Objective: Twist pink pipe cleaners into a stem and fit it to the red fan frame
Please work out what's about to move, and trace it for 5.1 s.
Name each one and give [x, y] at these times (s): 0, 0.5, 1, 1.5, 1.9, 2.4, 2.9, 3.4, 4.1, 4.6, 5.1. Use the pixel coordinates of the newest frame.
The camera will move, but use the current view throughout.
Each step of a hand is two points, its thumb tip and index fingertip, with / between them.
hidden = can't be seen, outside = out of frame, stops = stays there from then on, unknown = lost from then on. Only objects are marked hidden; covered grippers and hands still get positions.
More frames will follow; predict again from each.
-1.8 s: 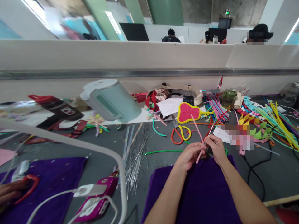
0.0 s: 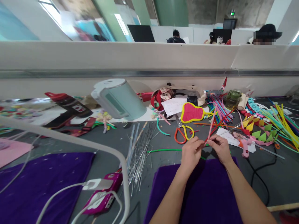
left hand: [204, 144]/[206, 147] [209, 145]/[206, 146] [207, 146]/[206, 150] [209, 146]/[205, 146] [208, 146]/[204, 151] [211, 146]/[206, 147] [207, 145]/[206, 152] [211, 146]/[209, 148] [210, 149]/[207, 155] [209, 145]/[208, 150] [211, 149]/[206, 153]

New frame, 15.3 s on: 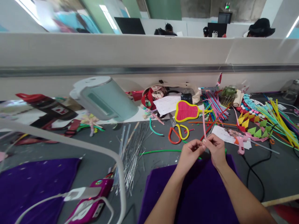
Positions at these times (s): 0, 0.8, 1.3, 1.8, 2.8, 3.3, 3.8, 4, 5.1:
pink pipe cleaner stem with wire: [205, 134] [203, 139] [204, 140] [199, 137] [200, 146] [206, 145] [217, 141] [206, 146] [207, 146]
left hand: [207, 147]/[204, 149] [204, 149]/[201, 152] [202, 147]/[203, 150] [197, 139]/[198, 137] [199, 143]/[200, 147] [204, 145]/[204, 148] [207, 151]/[207, 153] [203, 144]/[202, 148] [206, 148]/[203, 151]
right hand: [204, 141]/[206, 145] [203, 144]/[205, 148] [210, 133]/[208, 133] [204, 142]/[203, 140] [199, 140]/[198, 140] [205, 136]/[207, 139] [215, 130]/[216, 134] [204, 137]/[203, 140] [209, 135]/[209, 138]

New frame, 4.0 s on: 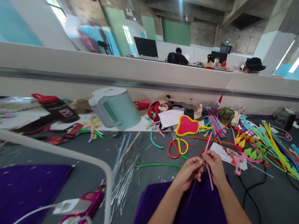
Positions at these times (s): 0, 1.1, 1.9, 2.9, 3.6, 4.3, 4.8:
pink pipe cleaner stem with wire: [207, 163] [208, 163] [210, 167] [198, 159] [196, 156] [199, 159] [197, 160]
left hand: [204, 161]/[203, 165] [207, 165]/[204, 169] [211, 166]/[208, 168] [197, 156]/[198, 157] [195, 154]/[193, 155] [197, 155]/[198, 158] [195, 154]/[194, 153]
right hand: [205, 154]/[204, 157] [210, 152]/[210, 155] [216, 148]/[215, 152] [201, 163]/[198, 163] [201, 159]/[201, 159] [197, 160]/[198, 162] [196, 161]/[197, 163]

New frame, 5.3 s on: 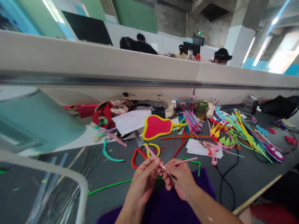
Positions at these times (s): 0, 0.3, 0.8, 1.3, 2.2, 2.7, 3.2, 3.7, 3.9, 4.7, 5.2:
pink pipe cleaner stem with wire: [163, 166] [164, 164] [165, 165] [167, 167] [164, 168] [165, 167] [163, 169] [164, 166] [164, 168] [164, 168] [166, 172]
left hand: [162, 161]/[159, 161] [164, 160]/[161, 160] [165, 161]/[161, 162] [167, 162]/[163, 162] [166, 164]/[163, 162] [166, 165]/[163, 160] [165, 165]/[162, 165] [165, 166]/[165, 162] [165, 166]/[163, 165] stops
right hand: [166, 166]/[166, 170] [166, 164]/[165, 170] [163, 165]/[166, 171] [165, 168]/[165, 175] [164, 170]/[163, 176] [166, 169]/[166, 174] [163, 171]/[163, 179] [166, 169]/[167, 176] [164, 170]/[166, 176] [166, 169]/[168, 175] [165, 175]/[163, 181]

